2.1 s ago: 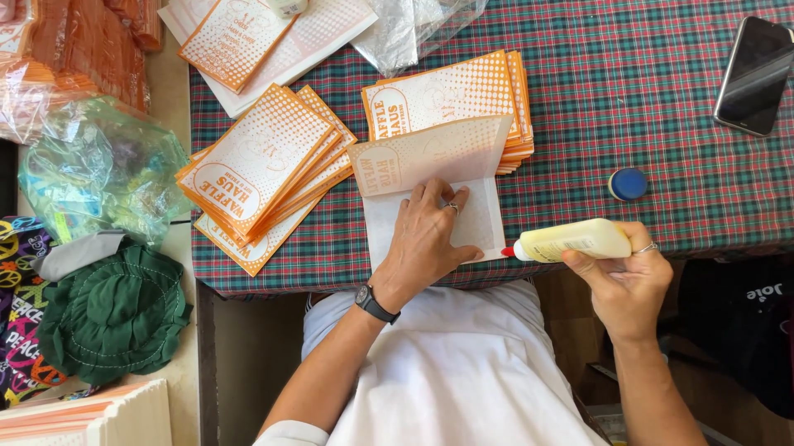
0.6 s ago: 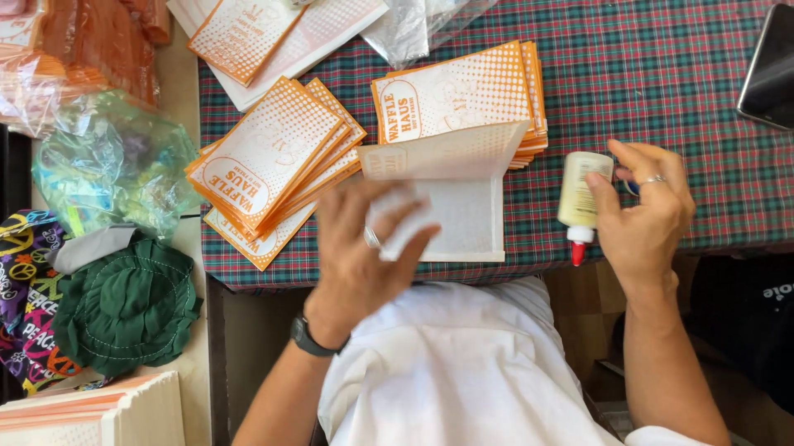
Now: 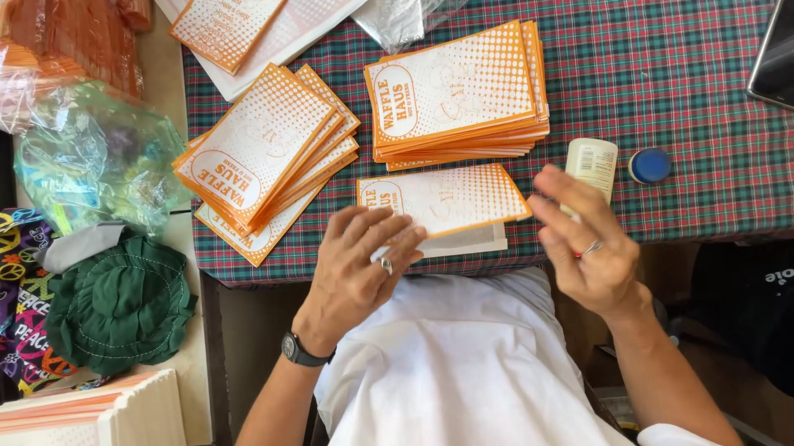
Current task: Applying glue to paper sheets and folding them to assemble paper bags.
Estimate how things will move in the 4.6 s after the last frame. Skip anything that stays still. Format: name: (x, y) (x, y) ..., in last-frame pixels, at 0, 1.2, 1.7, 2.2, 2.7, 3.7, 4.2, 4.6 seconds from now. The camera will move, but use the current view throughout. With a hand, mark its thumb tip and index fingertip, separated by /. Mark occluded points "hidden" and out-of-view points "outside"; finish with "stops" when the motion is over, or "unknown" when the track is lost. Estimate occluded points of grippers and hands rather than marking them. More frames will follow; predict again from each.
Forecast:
left hand: (422, 249)/(427, 230) (395, 252)/(406, 241) (386, 249)/(396, 242) (394, 266)/(399, 249) (394, 266)/(402, 251) (422, 258)/(399, 251) (462, 206)/(460, 174) (394, 210)/(377, 173)
right hand: (542, 222)/(526, 202) (499, 247)/(494, 247) (497, 252)/(494, 246) (504, 253)/(495, 246) (503, 228)/(493, 228) (495, 248)/(496, 181) (505, 247)/(491, 181) (502, 252)/(490, 178)

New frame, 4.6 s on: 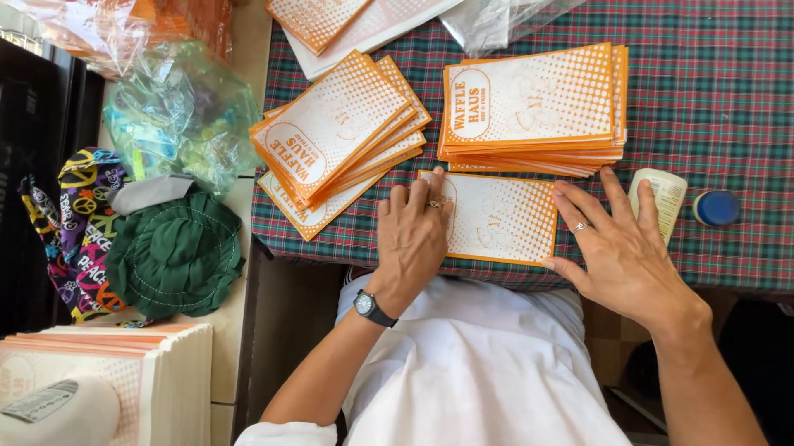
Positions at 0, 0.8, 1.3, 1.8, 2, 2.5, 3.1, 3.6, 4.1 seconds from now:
orange and white paper bag: (486, 218) (488, 218) (332, 111) (354, 118) stops
orange and white paper bag: (530, 97) (527, 94) (499, 211) (490, 221) (489, 220) (478, 212) (475, 201) stops
left hand: (450, 206)/(439, 168) (484, 255)/(514, 218) (356, 143)/(359, 99) (482, 268)/(492, 221) (483, 270)/(494, 215) (551, 264)/(559, 238) (529, 231)/(550, 215) (529, 270)/(550, 207) (528, 268)/(547, 202)
right hand: (552, 265)/(555, 190) (572, 164)/(576, 128) (550, 253)/(530, 245) (598, 253)/(569, 217) (594, 248)/(571, 212) (574, 242)/(572, 204) (553, 261)/(550, 264) (568, 247)/(563, 243) (548, 248)/(555, 237)

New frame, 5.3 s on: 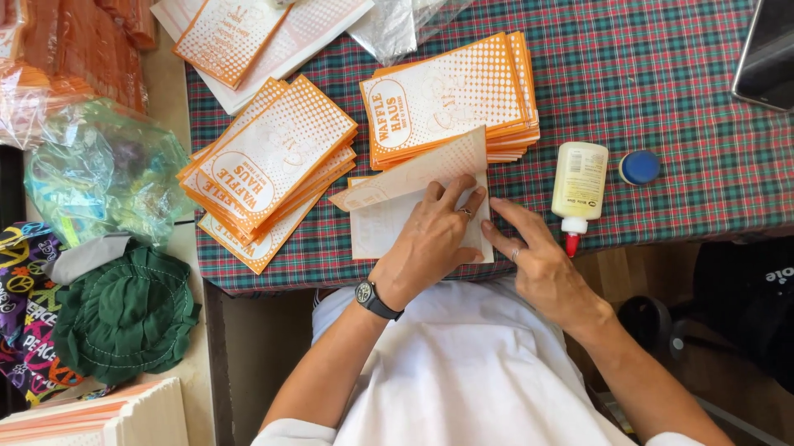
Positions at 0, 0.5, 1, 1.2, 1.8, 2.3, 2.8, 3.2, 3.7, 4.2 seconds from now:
glue bottle with red nozzle: (578, 188) (578, 188) (596, 176) (592, 174) (565, 185) (541, 172) (549, 214) (581, 228) (552, 234) (447, 254)
left hand: (477, 256)/(481, 190) (486, 264)/(486, 194) (470, 238)/(452, 185) (486, 241)/(454, 186) (496, 265)/(454, 185) (462, 246)/(444, 170) (468, 280)/(451, 184) (467, 252)/(439, 214) (459, 247)/(442, 208) (432, 201)/(437, 223)
right hand: (513, 238)/(480, 224) (577, 229)/(554, 235) (593, 180)/(607, 154) (595, 183)/(612, 148) (558, 196)/(594, 175) (529, 178)/(563, 161) (541, 225)/(570, 205) (574, 241)/(609, 215) (546, 245)/(577, 228) (433, 265)/(455, 240)

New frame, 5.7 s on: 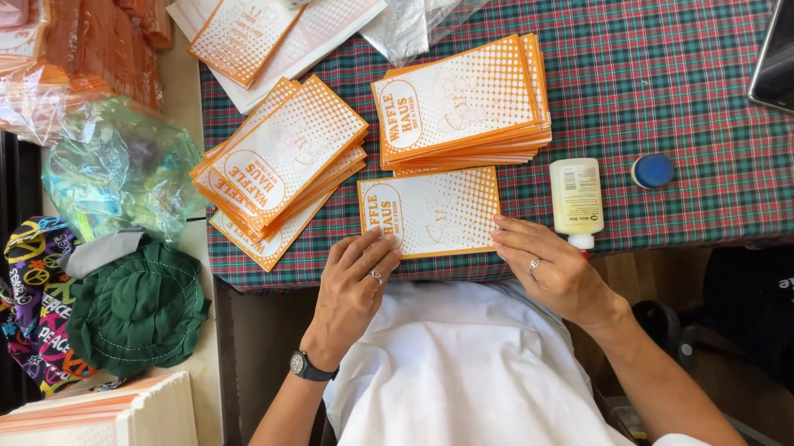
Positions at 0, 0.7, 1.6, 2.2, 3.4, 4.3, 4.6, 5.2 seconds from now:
orange and white paper bag: (429, 213) (428, 214) (427, 216) (428, 216) (429, 219) (377, 235) (275, 150) (277, 148)
orange and white paper bag: (454, 98) (454, 98) (454, 98) (454, 98) (454, 98) (452, 99) (455, 191) (453, 217)
left hand: (392, 258)/(401, 251) (389, 259)/(400, 254) (389, 261)/(398, 256) (381, 266)/(391, 255) (425, 232)/(357, 183) (360, 238)/(370, 223) (327, 176)/(281, 136) (428, 230)/(430, 209)
right hand: (500, 244)/(492, 249) (494, 247)/(491, 248) (492, 241)/(490, 242) (497, 246)/(481, 185) (500, 252)/(482, 182) (499, 148)/(482, 109) (490, 233)/(476, 224) (566, 249)/(525, 208)

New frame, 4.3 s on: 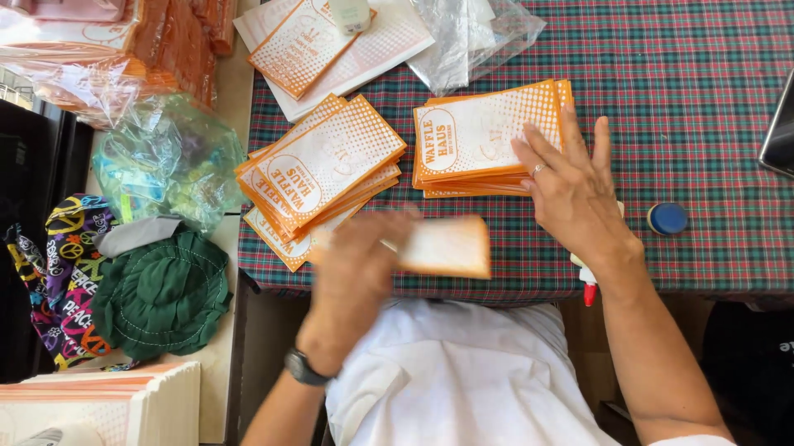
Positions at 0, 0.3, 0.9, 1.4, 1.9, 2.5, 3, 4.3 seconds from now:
orange and white paper bag: (416, 245) (323, 157) stops
orange and white paper bag: (489, 130) (484, 215) (477, 239) (486, 233) (481, 231) (479, 236) (488, 234) (487, 236)
left hand: (398, 246)/(409, 233) (367, 187)/(328, 146) (454, 249)/(458, 229) (499, 318)/(481, 269) (496, 236)/(493, 240) (419, 241)/(438, 233) (431, 258)/(418, 252) (438, 286)/(423, 250)
right hand: (529, 180)/(518, 142) (515, 257)/(503, 247) (585, 281)/(550, 238) (554, 261)/(518, 256) (630, 246)/(588, 221) (488, 294)/(465, 276) (457, 300)/(434, 273) (460, 299)/(435, 275)

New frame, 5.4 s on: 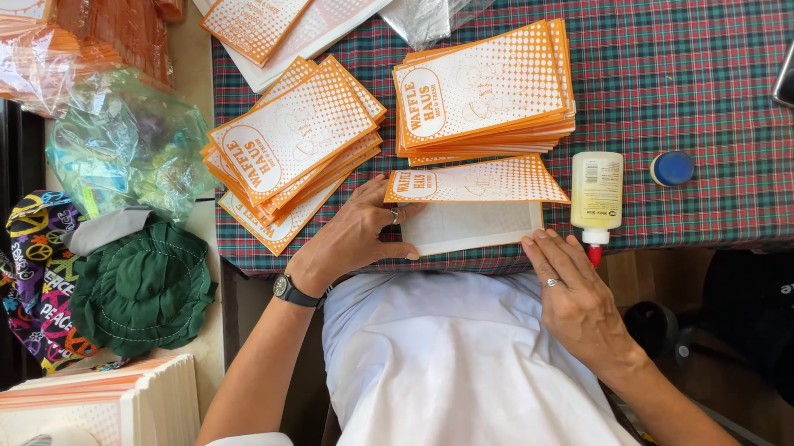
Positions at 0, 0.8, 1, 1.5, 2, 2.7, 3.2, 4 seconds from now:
orange and white paper bag: (474, 204) (470, 205) (470, 205) (473, 203) (471, 203) (461, 201) (452, 193) (449, 179)
left hand: (429, 262)/(423, 211) (427, 264)/(423, 210) (429, 264)/(420, 212) (430, 263)/(413, 223) (432, 263)/(423, 212) (428, 214)/(412, 204) (485, 206)/(469, 216) (496, 208)/(484, 168)
right hand: (543, 267)/(522, 241) (505, 263)/(469, 245) (492, 267)/(448, 248) (485, 259)/(421, 251) (557, 267)/(545, 239) (510, 267)/(481, 247) (592, 207)/(634, 162) (615, 188)/(629, 166)

